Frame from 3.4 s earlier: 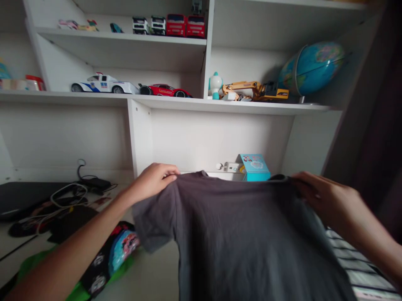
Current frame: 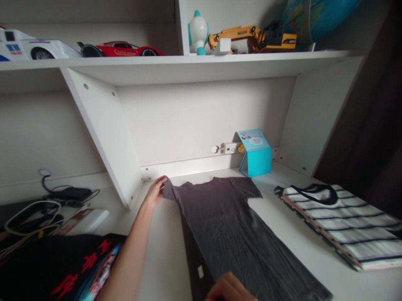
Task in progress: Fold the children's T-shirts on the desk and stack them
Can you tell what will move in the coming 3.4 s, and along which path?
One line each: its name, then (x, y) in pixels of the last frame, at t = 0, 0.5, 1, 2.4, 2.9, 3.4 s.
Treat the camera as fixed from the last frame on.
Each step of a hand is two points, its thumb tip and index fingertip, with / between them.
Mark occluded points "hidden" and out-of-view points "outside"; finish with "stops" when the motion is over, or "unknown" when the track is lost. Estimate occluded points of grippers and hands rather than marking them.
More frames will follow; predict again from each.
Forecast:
dark gray printed T-shirt: (232, 234) (233, 235) (228, 229) (225, 241) (225, 239) (217, 239)
left hand: (167, 180)/(166, 179) (194, 180)/(193, 179) (210, 195)/(206, 186) (202, 189)/(205, 187) (201, 191)/(204, 186) (197, 192)/(198, 184)

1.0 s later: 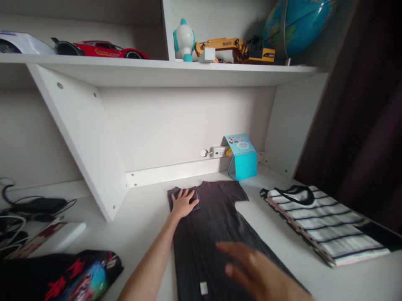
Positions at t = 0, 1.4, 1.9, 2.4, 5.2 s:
dark gray printed T-shirt: (217, 234) (213, 248) (213, 245) (206, 245) (212, 251)
left hand: (198, 200)/(195, 191) (190, 194)/(193, 192) (190, 196)/(193, 191) (185, 197)/(187, 189) unknown

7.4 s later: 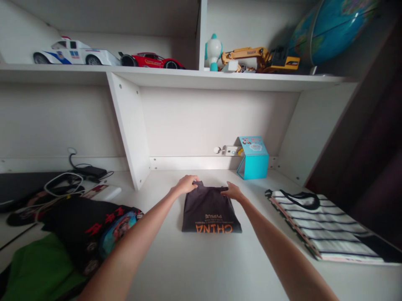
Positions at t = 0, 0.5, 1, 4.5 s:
dark gray printed T-shirt: (210, 211) (217, 172) (216, 217) (314, 223)
black T-shirt with cartoon print: (85, 230) (85, 230) (85, 230) (101, 215)
left hand: (196, 186)/(200, 183) (190, 165)/(192, 162) (220, 261)/(232, 246) (112, 174)/(113, 172)
right hand: (222, 189)/(224, 186) (239, 175)/(235, 166) (235, 214)/(227, 211) (303, 199)/(297, 192)

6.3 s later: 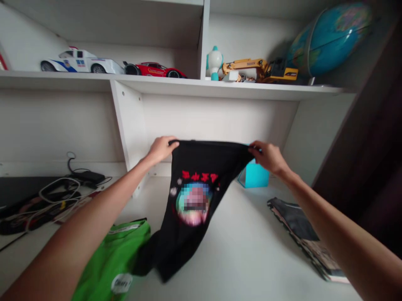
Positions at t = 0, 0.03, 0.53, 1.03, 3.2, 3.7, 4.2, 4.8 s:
black T-shirt with cartoon print: (195, 196) (196, 181) (222, 218) (219, 241) hidden (218, 168) (213, 231) (208, 225)
left hand: (180, 144)/(179, 144) (177, 134)/(177, 133) (182, 247)/(189, 246) (214, 211)/(215, 209) unknown
right hand: (251, 150)/(251, 153) (255, 138)/(253, 140) (296, 247)/(286, 240) (242, 236)/(236, 230) unknown

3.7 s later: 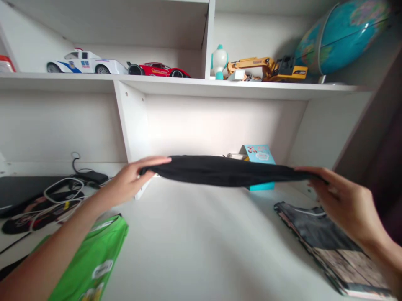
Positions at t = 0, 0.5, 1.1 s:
black T-shirt with cartoon print: (223, 171) (217, 238) (211, 231)
left hand: (156, 172)/(167, 161) (175, 252)/(187, 239) (197, 201)/(196, 192)

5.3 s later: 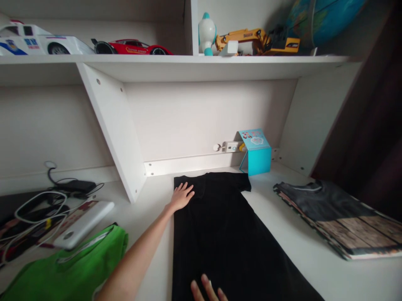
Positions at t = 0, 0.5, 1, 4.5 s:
black T-shirt with cartoon print: (223, 234) (222, 233) (223, 230) (208, 238)
left hand: (194, 192)/(193, 185) (195, 192)/(193, 186) (194, 191)/(193, 185) (219, 202)/(212, 185)

